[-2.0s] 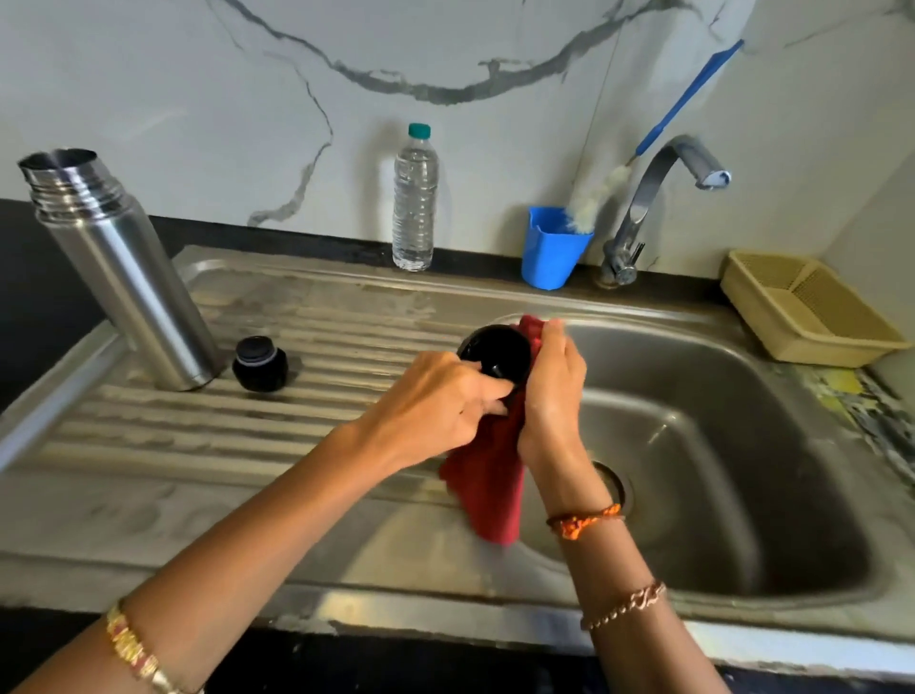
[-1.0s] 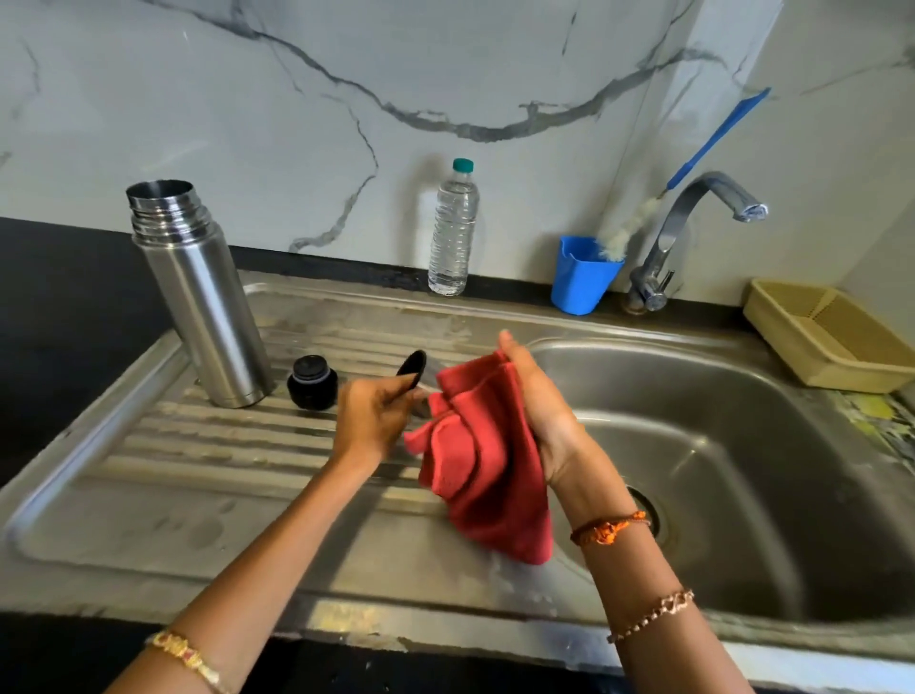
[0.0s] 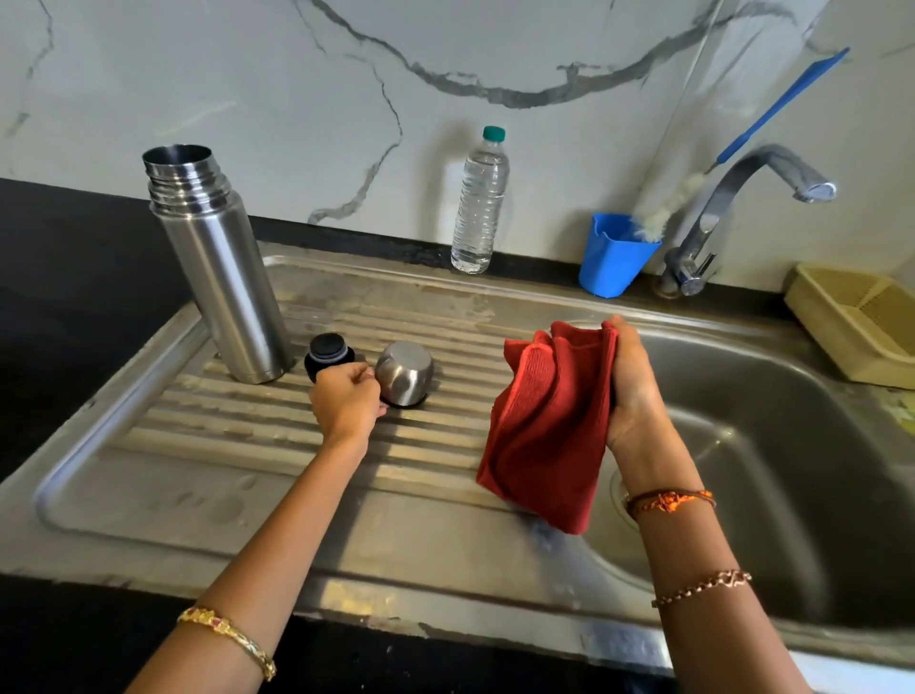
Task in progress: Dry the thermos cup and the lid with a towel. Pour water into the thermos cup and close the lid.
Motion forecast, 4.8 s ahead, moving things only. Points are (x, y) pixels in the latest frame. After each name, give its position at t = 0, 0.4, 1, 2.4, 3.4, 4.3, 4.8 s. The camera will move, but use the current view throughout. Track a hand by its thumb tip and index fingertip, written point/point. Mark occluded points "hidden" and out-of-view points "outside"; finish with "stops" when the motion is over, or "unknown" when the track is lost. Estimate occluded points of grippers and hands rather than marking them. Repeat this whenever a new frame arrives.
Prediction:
stainless steel thermos flask: (224, 272) (224, 272) (224, 272) (224, 272) (224, 272) (226, 268) (402, 239)
red towel: (550, 422) (555, 424) (641, 412) (817, 327) (894, 333) stops
left hand: (363, 374)/(379, 378) (370, 396)/(376, 377) (542, 402)/(548, 361) (687, 367)/(690, 359) (481, 324)/(463, 288) (238, 253)/(211, 221) (414, 231)/(400, 206)
right hand: (609, 311)/(554, 331) (624, 316)/(557, 334) (668, 364)/(676, 298) (887, 307)/outside (694, 299)/(711, 281) (232, 307)/(262, 237) (396, 277)/(421, 218)

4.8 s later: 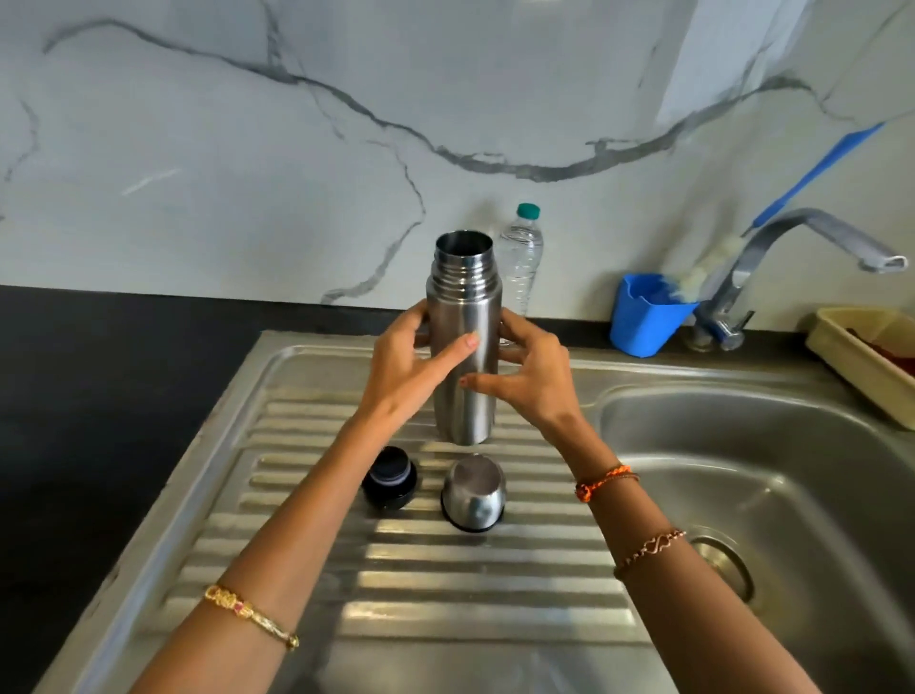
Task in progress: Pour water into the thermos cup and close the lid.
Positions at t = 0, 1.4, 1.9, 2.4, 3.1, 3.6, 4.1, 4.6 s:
stainless steel thermos flask: (465, 341) (473, 348) (471, 372) stops
clear plastic water bottle: (519, 265) (523, 283) (692, 398) (672, 579) (581, 512) (549, 520) (547, 545) (514, 554)
teal bottle cap: (528, 210) (529, 218) (793, 249) (771, 427) (620, 420) (556, 414) (393, 578) (282, 690)
left hand: (486, 337)/(459, 305) (503, 380)/(456, 311) (647, 318)/(636, 262) (732, 416)/(767, 386) (621, 435)/(641, 380) (579, 425)/(575, 378) (368, 664)/(359, 597) (316, 688)/(316, 619)
right hand: (458, 380)/(476, 312) (498, 298)/(523, 292) (651, 431)/(642, 373) (662, 647)/(590, 532) (534, 556)/(542, 473) (501, 563)/(517, 473) (493, 584)/(519, 500) (462, 599)/(490, 518)

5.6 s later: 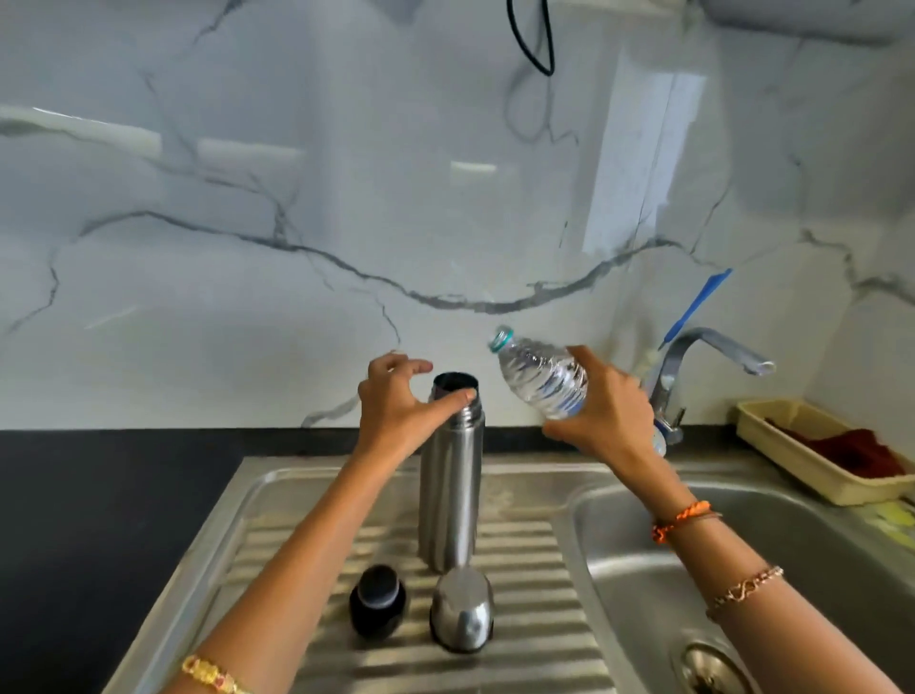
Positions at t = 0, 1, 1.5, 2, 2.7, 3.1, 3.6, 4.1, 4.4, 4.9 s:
clear plastic water bottle: (572, 392) (576, 381) (575, 376) (581, 369) (594, 360) (602, 356) (605, 354) (603, 348) (604, 344) (605, 337)
left hand: (467, 392)/(435, 363) (474, 419)/(433, 385) (473, 422)/(431, 389) stops
right hand: (543, 421)/(558, 352) (559, 401)/(550, 334) (558, 394)/(547, 329) (570, 391)/(553, 328) (583, 382)/(560, 320) (586, 376)/(566, 313) (591, 373)/(566, 312) (592, 365)/(562, 309) (599, 363)/(567, 307) (608, 363)/(570, 306)

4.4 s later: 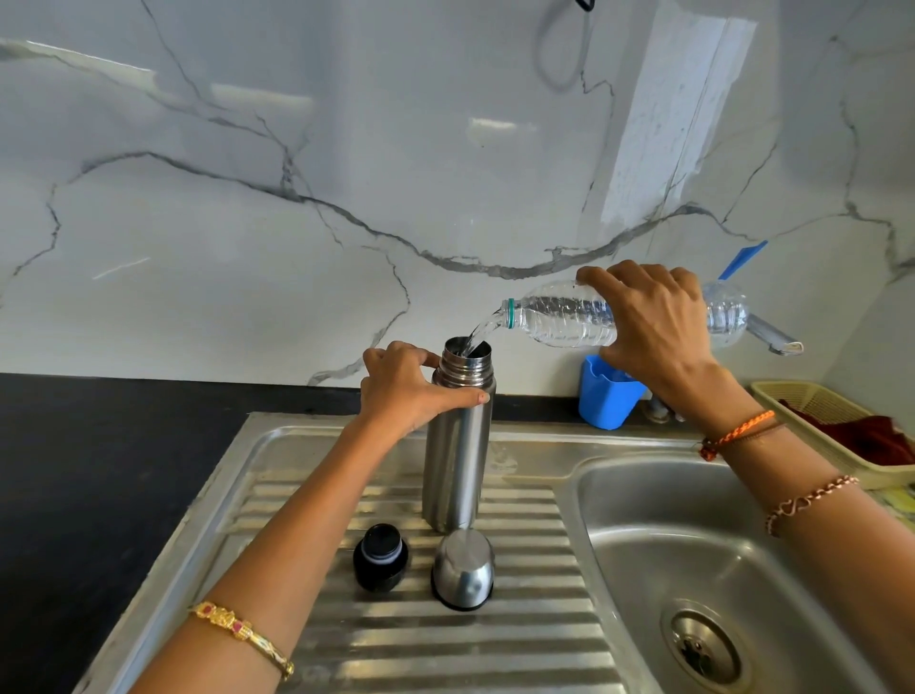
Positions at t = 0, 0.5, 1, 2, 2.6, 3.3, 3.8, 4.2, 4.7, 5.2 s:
clear plastic water bottle: (626, 315) (627, 307) (634, 302) (621, 256) (552, 237) (543, 230) (616, 444) (528, 565) (520, 619) (607, 582)
teal bottle cap: hidden hidden hidden hidden hidden hidden outside outside outside (564, 443)
left hand: (485, 389)/(441, 358) (485, 391)/(440, 358) (487, 392)/(441, 360) (487, 393)/(440, 360) (486, 394)/(439, 360) (485, 395)/(440, 358) (483, 388)/(438, 340) (359, 628)/(345, 594) outside (556, 438)/(546, 410)
right hand: (618, 335)/(589, 275) (628, 335)/(593, 273) (634, 325)/(597, 266) (630, 270)/(568, 235) (557, 246)/(502, 242) (542, 246)/(488, 241) (578, 434)/(592, 407) (467, 587)/(510, 514) (460, 625)/(513, 554) (551, 612)/(583, 523)

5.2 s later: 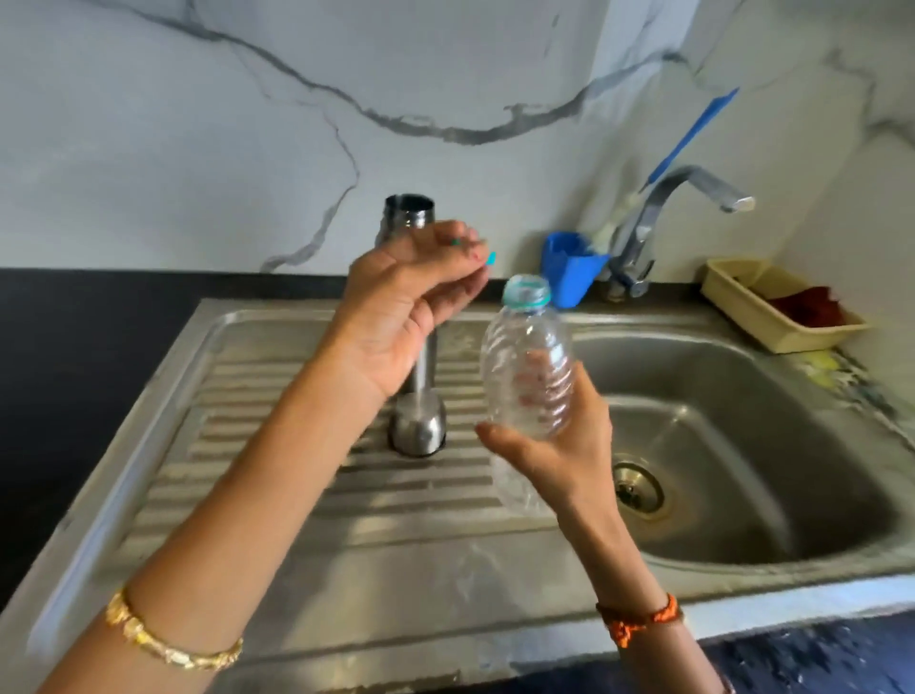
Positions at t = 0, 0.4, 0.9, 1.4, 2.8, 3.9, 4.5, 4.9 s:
clear plastic water bottle: (526, 393) (533, 367) (528, 363) (543, 348) (516, 233) (483, 236) stops
teal bottle cap: (480, 255) (524, 258) (515, 279) (541, 270) (513, 171) (500, 167) stops
left hand: (478, 258)/(470, 233) (536, 279)/(519, 254) (537, 292)/(531, 267) (541, 280)/(547, 259) (515, 169)/(512, 149) (530, 244)/(537, 237) (277, 378)/(290, 371) (278, 355)/(291, 349)
right hand: (479, 425)/(516, 358) (504, 420)/(535, 355) (493, 412)/(529, 355) (514, 400)/(544, 340) (493, 255)/(510, 217) (573, 248)/(587, 246) (334, 411)/(338, 362) (320, 419)/(335, 379)

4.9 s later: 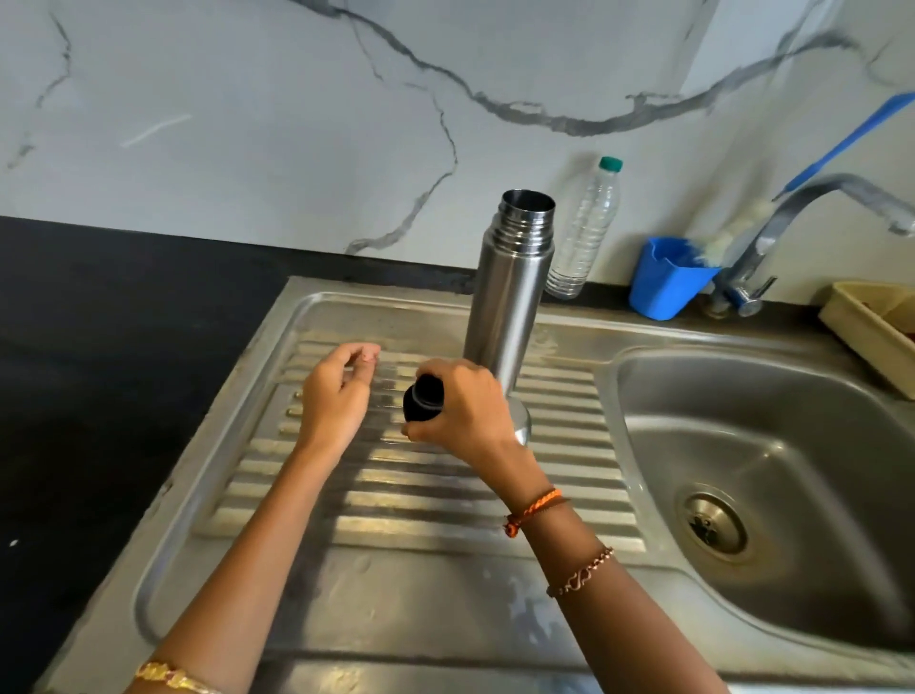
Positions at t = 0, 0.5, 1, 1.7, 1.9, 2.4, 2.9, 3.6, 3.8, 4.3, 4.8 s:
black thermos stopper lid: (425, 399) (632, 282) (610, 197) (529, 170) (531, 175) (527, 197) (528, 210) (519, 207) (527, 218) (522, 211) (519, 215)
left hand: (368, 348)/(381, 343) (524, 255)/(475, 200) (550, 252)/(508, 210) (549, 254)/(505, 213) (549, 254)/(506, 214) (550, 257)/(508, 217) (552, 254)/(509, 215) (553, 259)/(520, 217) (548, 257)/(509, 215) (551, 260)/(515, 225) (546, 264)/(520, 226)
right hand: (404, 419)/(420, 378) (591, 304)/(648, 251) (609, 177)/(611, 169) (494, 178)/(506, 124) (500, 190)/(509, 135) (510, 207)/(497, 169) (503, 168)/(508, 143) (481, 194)/(523, 185) (497, 186)/(498, 165) (493, 223)/(513, 181) (474, 197)/(530, 194)

